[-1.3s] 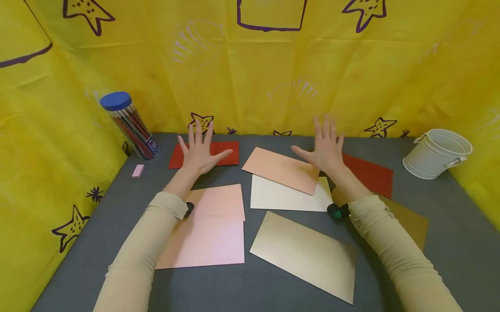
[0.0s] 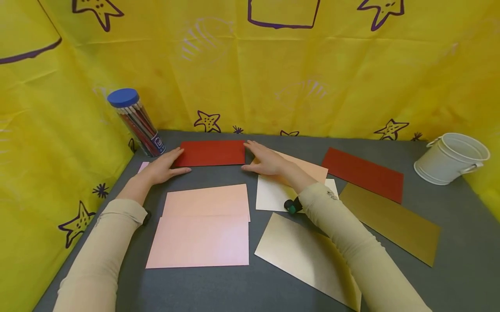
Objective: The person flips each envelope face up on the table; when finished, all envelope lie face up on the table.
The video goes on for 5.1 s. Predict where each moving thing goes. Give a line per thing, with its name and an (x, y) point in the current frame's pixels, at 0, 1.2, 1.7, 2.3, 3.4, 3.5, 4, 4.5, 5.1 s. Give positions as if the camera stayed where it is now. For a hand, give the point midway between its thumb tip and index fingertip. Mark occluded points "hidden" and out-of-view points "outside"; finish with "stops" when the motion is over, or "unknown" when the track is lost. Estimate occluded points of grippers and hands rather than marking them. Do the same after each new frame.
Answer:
right hand: (240, 155) (238, 156) (236, 149) (234, 148) (232, 158) (231, 158) (231, 158) (231, 159) (255, 148)

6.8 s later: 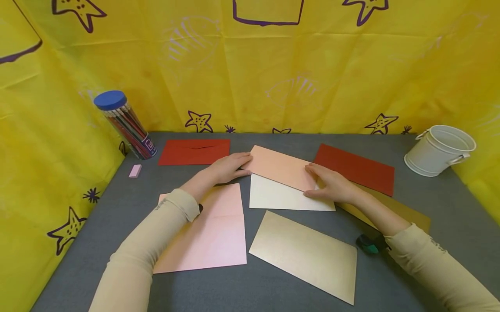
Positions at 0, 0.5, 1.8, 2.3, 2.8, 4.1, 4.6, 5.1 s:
peach envelope: (280, 168) (281, 168) (281, 159) (280, 163) (280, 163) (269, 152) stops
left hand: (249, 165) (250, 167) (245, 154) (242, 159) (240, 170) (233, 157) stops
right hand: (304, 180) (304, 183) (316, 161) (317, 157) (310, 174) (299, 157) stops

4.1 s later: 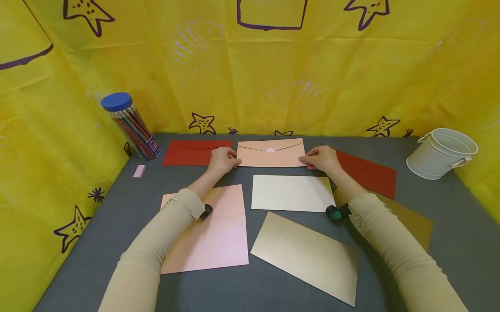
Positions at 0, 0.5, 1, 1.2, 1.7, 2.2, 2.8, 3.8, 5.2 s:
dark red envelope: (359, 172) (359, 172) (359, 172) (359, 172) (359, 172) (359, 172) (359, 172) (356, 170) (362, 159)
left hand: (236, 158) (235, 158) (236, 159) (236, 159) (253, 160) (291, 167) (319, 166) (324, 167) (317, 157)
right hand: (301, 159) (301, 160) (301, 160) (301, 161) (309, 157) (350, 163) (380, 179) (385, 185) (391, 177)

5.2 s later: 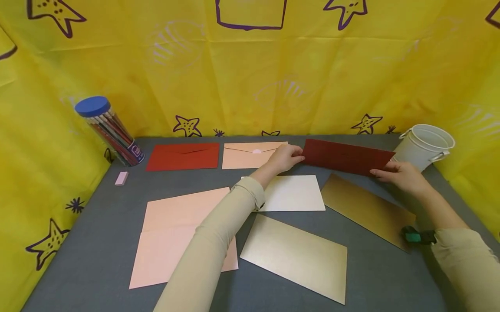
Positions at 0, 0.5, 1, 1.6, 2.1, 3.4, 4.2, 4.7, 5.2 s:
dark red envelope: (346, 158) (334, 151) (333, 152) (330, 155) stops
left hand: (303, 156) (298, 153) (299, 161) (299, 160) (301, 159) (259, 172) (179, 250) (163, 261) (163, 266)
right hand: (375, 174) (368, 159) (365, 157) (363, 158) (364, 158) (316, 159) (225, 236) (221, 253) (222, 256)

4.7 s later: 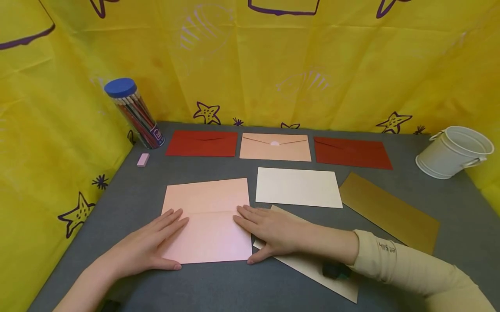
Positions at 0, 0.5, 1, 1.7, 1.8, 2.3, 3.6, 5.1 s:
pink envelope: (203, 237) (205, 238) (205, 233) (199, 209) (199, 202) (195, 175) (192, 181) (190, 179)
left hand: (181, 244) (181, 248) (169, 245) (151, 213) (150, 205) (149, 171) (151, 178) (150, 175)
right hand: (237, 241) (238, 245) (237, 238) (241, 213) (239, 206) (228, 178) (226, 185) (223, 186)

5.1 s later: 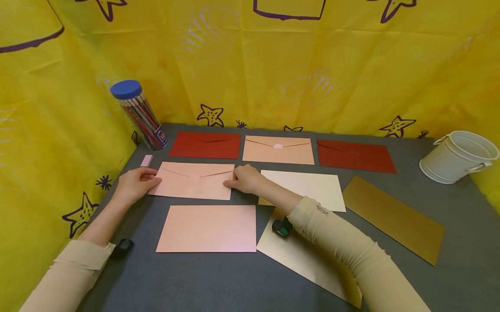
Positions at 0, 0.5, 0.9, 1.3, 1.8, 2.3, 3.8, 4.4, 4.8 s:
white envelope: (301, 191) (301, 191) (301, 191) (301, 191) (301, 191) (301, 191) (301, 179) (296, 180) (297, 178)
left hand: (153, 176) (155, 178) (161, 174) (203, 171) (260, 189) (269, 193) (266, 184) (260, 171) (252, 180)
right hand: (226, 187) (227, 187) (232, 184) (260, 174) (306, 186) (327, 197) (333, 190) (331, 178) (331, 186)

